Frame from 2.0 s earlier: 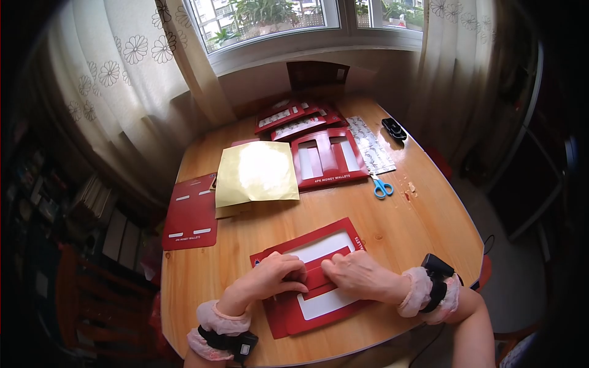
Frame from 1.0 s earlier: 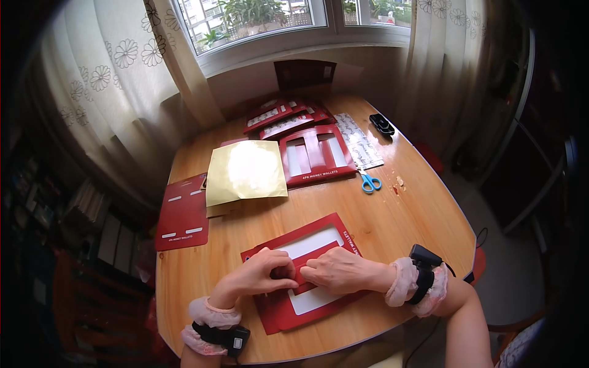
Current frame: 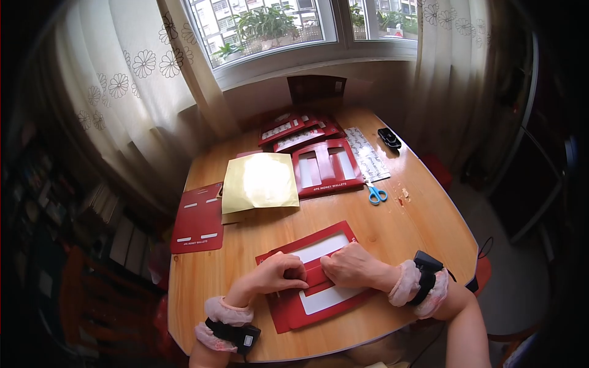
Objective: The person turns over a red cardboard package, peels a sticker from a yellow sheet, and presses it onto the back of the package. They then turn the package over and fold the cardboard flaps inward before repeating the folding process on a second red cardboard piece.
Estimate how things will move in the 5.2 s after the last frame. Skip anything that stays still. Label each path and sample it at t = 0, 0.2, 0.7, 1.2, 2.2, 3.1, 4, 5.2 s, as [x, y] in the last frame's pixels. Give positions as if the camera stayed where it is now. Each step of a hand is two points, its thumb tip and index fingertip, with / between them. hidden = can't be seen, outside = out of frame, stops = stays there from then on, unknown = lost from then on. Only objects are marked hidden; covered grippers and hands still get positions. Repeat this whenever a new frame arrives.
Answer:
right hand: [327, 267]/[337, 266] [326, 267]/[338, 267] [323, 266]/[337, 267] [323, 271]/[332, 269] [507, 196]/[459, 200] [502, 293]/[459, 299] [499, 292]/[453, 300] [500, 284]/[444, 292]

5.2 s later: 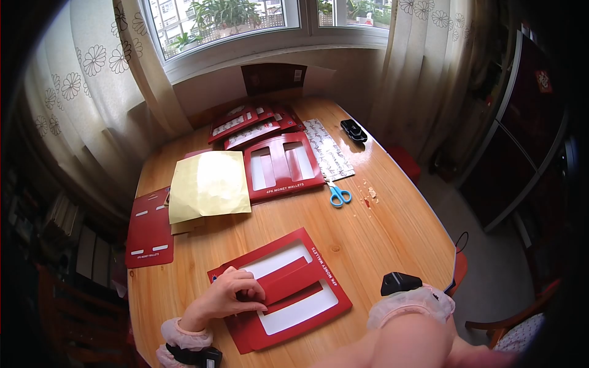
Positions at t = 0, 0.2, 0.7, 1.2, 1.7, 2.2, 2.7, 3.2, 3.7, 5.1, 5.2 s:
red cardboard package: [283, 286] [258, 297] [275, 292] [273, 290] [274, 288] [276, 288] [274, 289] [275, 288] [276, 288] [277, 232] [288, 226]
left hand: [267, 311]/[260, 302] [265, 308]/[259, 299] [261, 308]/[260, 300] [261, 304]/[258, 289] [262, 306]/[261, 290] [263, 305]/[264, 290] [263, 308]/[267, 293] [262, 309]/[269, 293] [263, 310]/[268, 292] [191, 246]/[192, 234] [200, 252]/[205, 236]
right hand: [495, 358]/outside outside/[280, 334] [287, 290]/[283, 279] [291, 298]/[286, 285] [294, 294]/[289, 287] [305, 290]/[303, 284] [295, 294]/[296, 288] [304, 289]/[306, 283] [307, 288]/[309, 283] [299, 244]/[313, 234] [298, 242]/[316, 233]

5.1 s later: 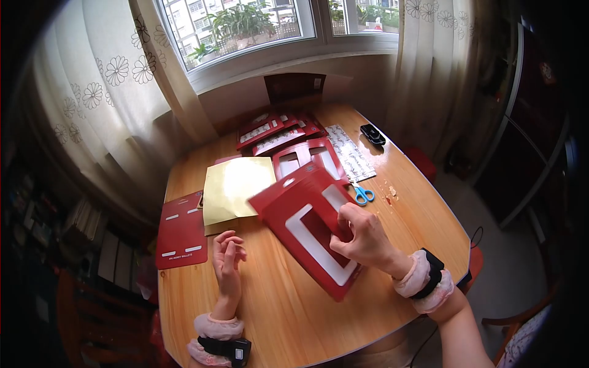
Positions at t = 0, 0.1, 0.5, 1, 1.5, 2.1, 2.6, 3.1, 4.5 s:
red cardboard package: [313, 225] [322, 220] [360, 193] [356, 200] [327, 207] [284, 207] [286, 199] [322, 175] [311, 165]
left hand: [230, 243]/[230, 232] [241, 247]/[243, 234] [284, 276]/[288, 262] [287, 276]/[285, 261] [301, 299]/[294, 258] [272, 258]/[272, 247] [255, 246]/[255, 238] [250, 245]/[253, 241] [173, 244]/[153, 242]
right hand: [332, 236]/[345, 226] [332, 234]/[347, 225] [349, 208]/[357, 203] [360, 207]/[339, 198] [326, 237]/[347, 232] [339, 216]/[345, 210] [339, 211]/[330, 213] [366, 183]/[355, 182] [335, 225]/[326, 224]

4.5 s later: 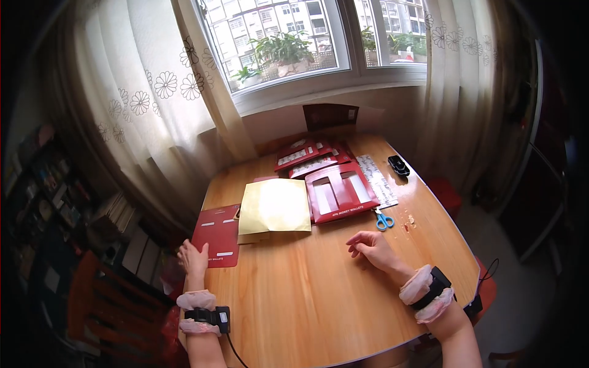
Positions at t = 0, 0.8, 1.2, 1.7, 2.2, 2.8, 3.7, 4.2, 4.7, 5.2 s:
red cardboard package: [216, 236] [181, 235] [256, 261] [327, 260] [328, 265] [325, 274] [331, 254] [352, 208] [349, 207] [330, 224]
left hand: [206, 246]/[187, 242] [154, 252]/[151, 254] [205, 249]/[204, 243] [275, 254]/[267, 248] [234, 240]/[235, 238] [224, 217]/[225, 212] [230, 267]/[234, 256] [337, 264]/[341, 243] [355, 227]/[355, 208] [302, 218]/[305, 209]
right hand: [355, 245]/[347, 244] [354, 248]/[346, 248] [353, 237]/[345, 239] [365, 227]/[359, 223] [362, 230]/[357, 228] [354, 239]/[348, 237] [379, 220]/[367, 220] [387, 213]/[368, 213] [391, 211]/[369, 206] [383, 215]/[368, 213]

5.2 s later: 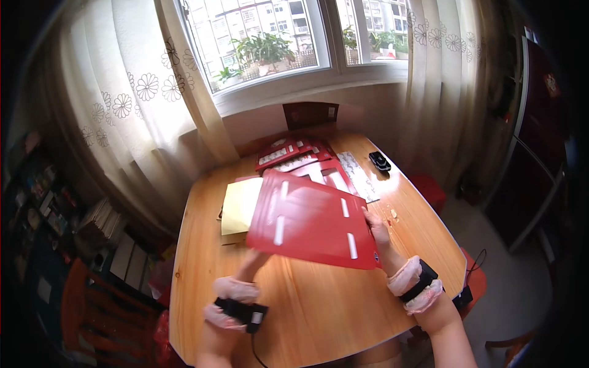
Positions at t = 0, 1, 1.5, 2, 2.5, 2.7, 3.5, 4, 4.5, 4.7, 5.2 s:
red cardboard package: [313, 221] [284, 274] [301, 281] [294, 273] [296, 274] [299, 275] [301, 271] [305, 266] [308, 267] [307, 269] [304, 276]
left hand: [284, 215]/[287, 207] [238, 262]/[238, 258] [257, 270]/[249, 268] [248, 261]/[249, 263] [253, 264]/[250, 262] [253, 264]/[250, 262] [254, 264]/[249, 262] [266, 276]/[265, 267] [259, 272]/[266, 267] [256, 270]/[271, 270] [260, 272]/[276, 273]
right hand: [366, 210]/[350, 208] [337, 237]/[348, 215] [337, 242]/[333, 233] [328, 249]/[323, 241] [313, 279]/[306, 262] [317, 269]/[310, 246] [339, 229]/[333, 228] [347, 225]/[342, 227] [348, 224]/[342, 226] [347, 224]/[341, 225] [312, 285]/[302, 266]

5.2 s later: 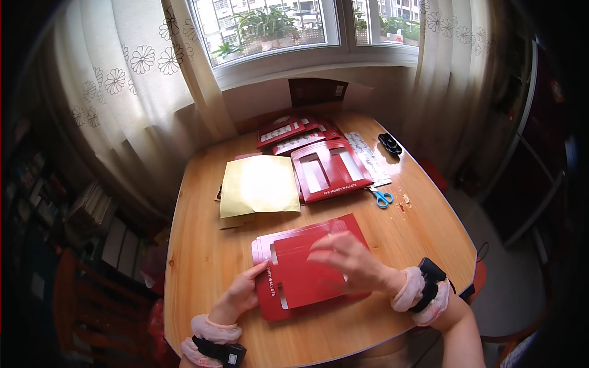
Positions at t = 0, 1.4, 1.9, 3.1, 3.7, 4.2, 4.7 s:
red cardboard package: [311, 266] [322, 261] stops
left hand: [262, 261]/[281, 262] [277, 269]/[268, 256] [310, 297]/[308, 284] [307, 279]/[304, 272] [303, 275]/[300, 265] [302, 283]/[315, 274] [300, 284]/[316, 274]
right hand: [323, 278]/[314, 257] [324, 293]/[325, 280] [323, 292]/[326, 278] [329, 273]/[332, 263] [326, 267]/[326, 257] [326, 263]/[319, 253] [321, 271]/[319, 265]

